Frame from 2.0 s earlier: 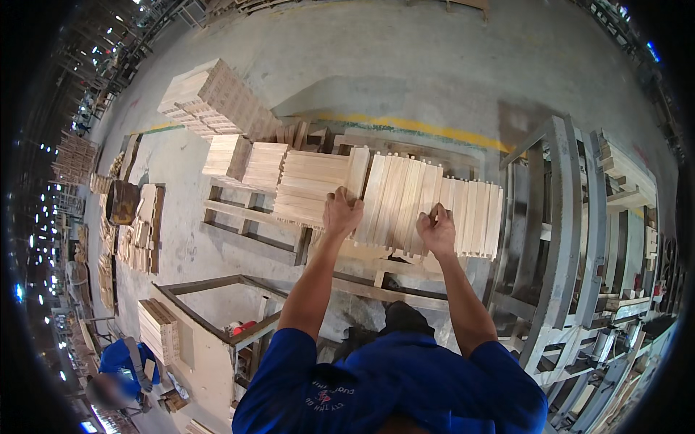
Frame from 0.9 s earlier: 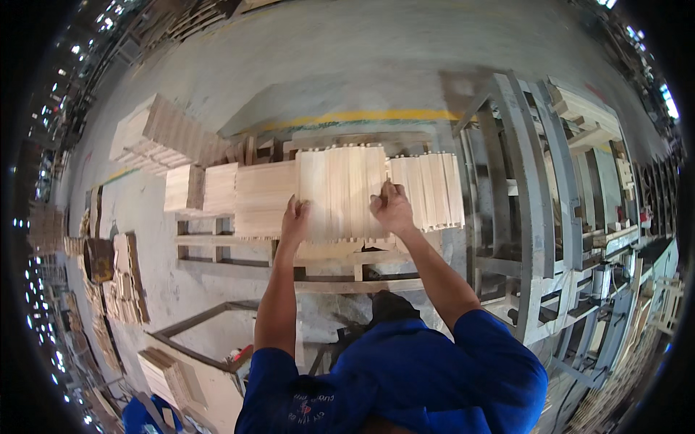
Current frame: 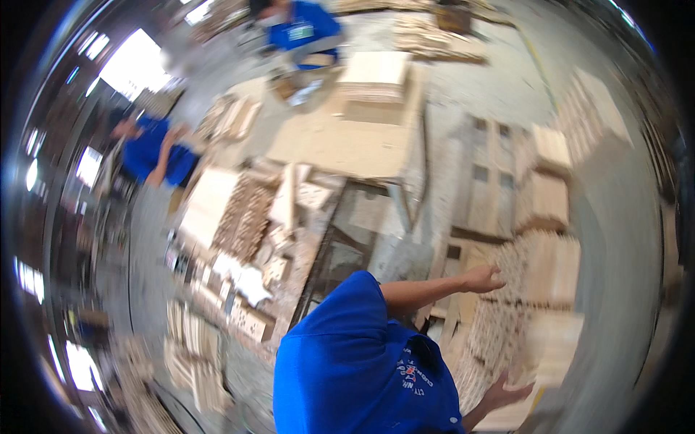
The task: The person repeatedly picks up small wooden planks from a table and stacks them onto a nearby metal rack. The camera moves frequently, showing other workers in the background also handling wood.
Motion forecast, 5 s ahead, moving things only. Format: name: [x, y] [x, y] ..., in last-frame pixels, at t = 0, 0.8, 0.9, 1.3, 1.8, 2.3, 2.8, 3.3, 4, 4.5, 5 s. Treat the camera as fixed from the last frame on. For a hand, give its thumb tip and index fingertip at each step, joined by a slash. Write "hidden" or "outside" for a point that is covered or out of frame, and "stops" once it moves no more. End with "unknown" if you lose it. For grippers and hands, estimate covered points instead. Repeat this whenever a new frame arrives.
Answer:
wide bundle of pale wooden planks: hidden [225, 186] [225, 186] [225, 186] [226, 186] [223, 187] [224, 186] [230, 178] [540, 300] [575, 342] [570, 341]
left hand: [503, 284]/[499, 271] [201, 269]/[195, 269] [206, 272]/[200, 272] [202, 248]/[192, 246] [216, 223]/[207, 219] [215, 223]/[208, 220] [215, 223]/[208, 219] [219, 223]/[211, 218] [322, 197]/[317, 179] [418, 253]/[422, 236] [455, 269]/[463, 252]
right hand: [510, 371]/[537, 381] [232, 202]/[225, 175] [230, 203]/[222, 177] [232, 204]/[222, 178] [238, 202]/[224, 178] [233, 203]/[224, 177] [234, 200]/[223, 174] [240, 193]/[234, 162] [507, 339]/[546, 326] [552, 369]/[580, 355] [548, 368]/[580, 352]

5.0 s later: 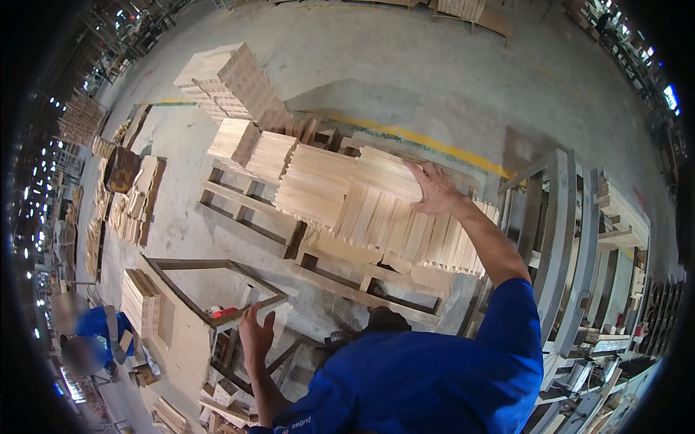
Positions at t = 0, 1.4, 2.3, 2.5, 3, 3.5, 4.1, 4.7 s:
left hand: [271, 315]/[260, 303] [267, 373]/[255, 370] outside outside outside outside outside outside
right hand: [415, 205]/[407, 161] [326, 222]/[326, 193] outside outside outside outside outside outside

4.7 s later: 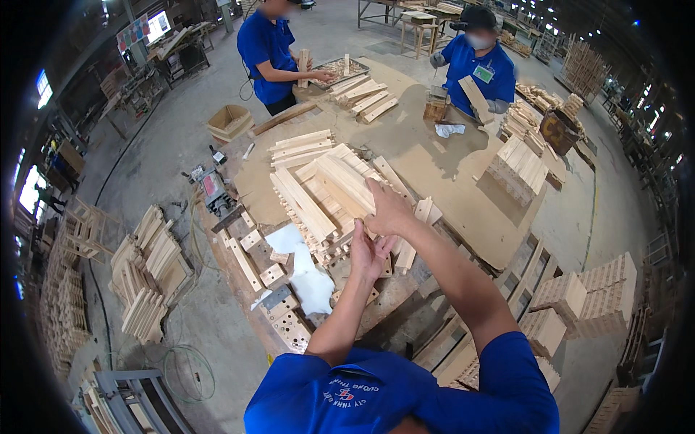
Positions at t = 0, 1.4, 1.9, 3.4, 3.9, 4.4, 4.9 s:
small bundle of pale wooden planks: [352, 179] [348, 192] [361, 188] outside outside stops
small bundle of pale wooden planks: [342, 193] [333, 202] [344, 204] [507, 349] [518, 408] [504, 430] outside
left hand: [356, 219]/[374, 216] [357, 219]/[367, 222] [370, 222]/[372, 222] [503, 371]/[498, 373] [511, 426]/[503, 430] outside [521, 430]/[513, 429]
right hand: [367, 221]/[372, 177] [368, 224]/[360, 190] [375, 207]/[372, 184] outside outside outside outside

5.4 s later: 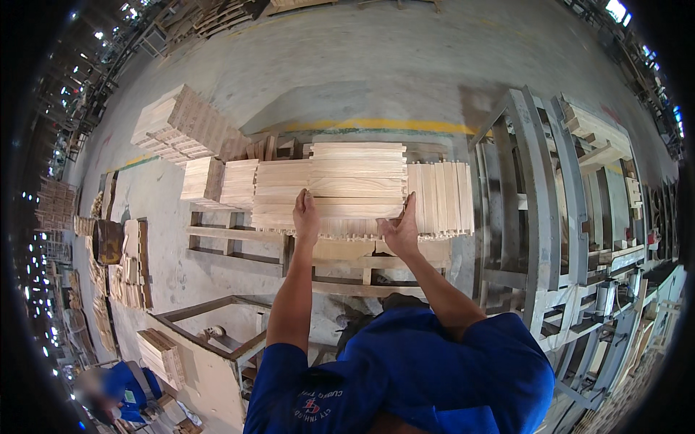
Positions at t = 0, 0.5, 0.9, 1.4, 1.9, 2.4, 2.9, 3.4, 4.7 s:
single pale wooden plank: outside outside outside outside outside outside outside [278, 316] [353, 232]
left hand: [308, 191]/[305, 187] [308, 190]/[308, 185] [303, 181]/[309, 176] [283, 196]/[289, 192] outside outside outside [292, 306]/[296, 303] [291, 207]/[302, 205]
right hand: [379, 218]/[413, 194] [378, 219]/[414, 191] [378, 218]/[410, 186] [379, 222]/[406, 182] [305, 227]/[301, 195] [263, 353]/[240, 346] [281, 361]/[261, 354] [326, 327]/[306, 324] [385, 237]/[414, 205]

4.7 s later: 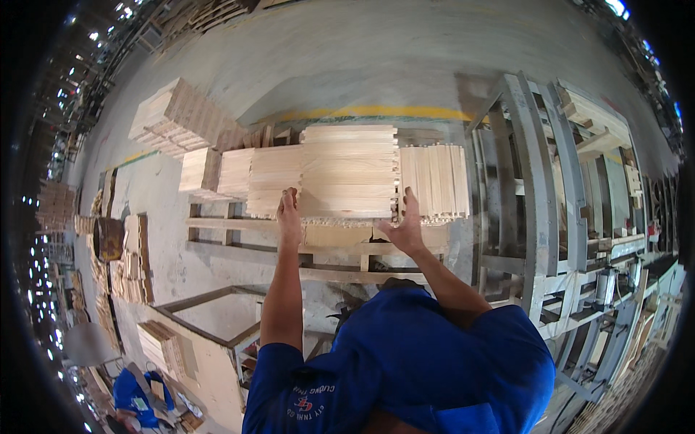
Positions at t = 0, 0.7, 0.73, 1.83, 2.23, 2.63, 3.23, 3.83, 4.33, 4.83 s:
left hand: [285, 189]/[297, 188] [284, 160]/[295, 158] [284, 156]/[297, 154] [299, 133]/[298, 132] [306, 189]/[306, 175] [333, 218]/[333, 201] [348, 254]/[345, 237] [330, 380]/[319, 377] outside outside
right hand: [379, 219]/[408, 187] [389, 178]/[411, 163] [385, 174]/[406, 159] [389, 163]/[415, 152] [401, 252]/[422, 242] [377, 269]/[391, 246] [468, 292]/[470, 274] [429, 303]/[420, 295] [396, 350]/[388, 344] outside

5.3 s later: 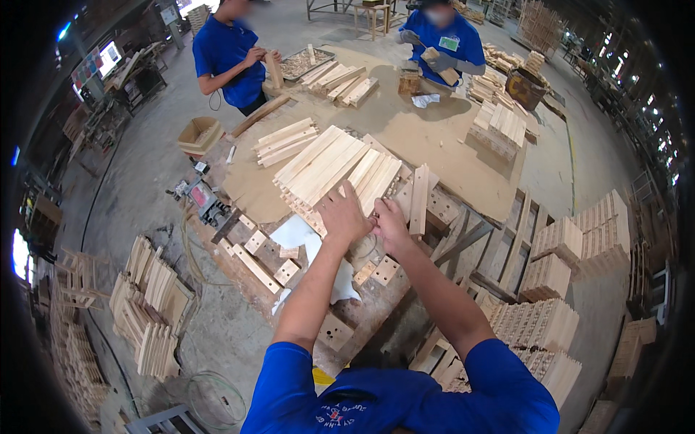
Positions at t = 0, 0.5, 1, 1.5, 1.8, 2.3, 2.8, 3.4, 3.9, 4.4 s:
flat bundle of pale wooden planks: [368, 183] [372, 186] [372, 194] [415, 220] [492, 339] outside [493, 428] [492, 424] stops
left hand: [370, 221]/[340, 183] [371, 220]/[344, 180] [361, 196]/[352, 188] [401, 244]/[397, 222] [467, 363]/[474, 350] outside outside outside/[486, 428] [482, 430]/[479, 421] [487, 431]/[479, 427]
right hand: [374, 199]/[372, 199] [383, 197]/[368, 201] [365, 207]/[372, 204] [407, 252]/[417, 235] [471, 370]/[484, 356] outside outside/[491, 428] [495, 430]/[492, 425] stops

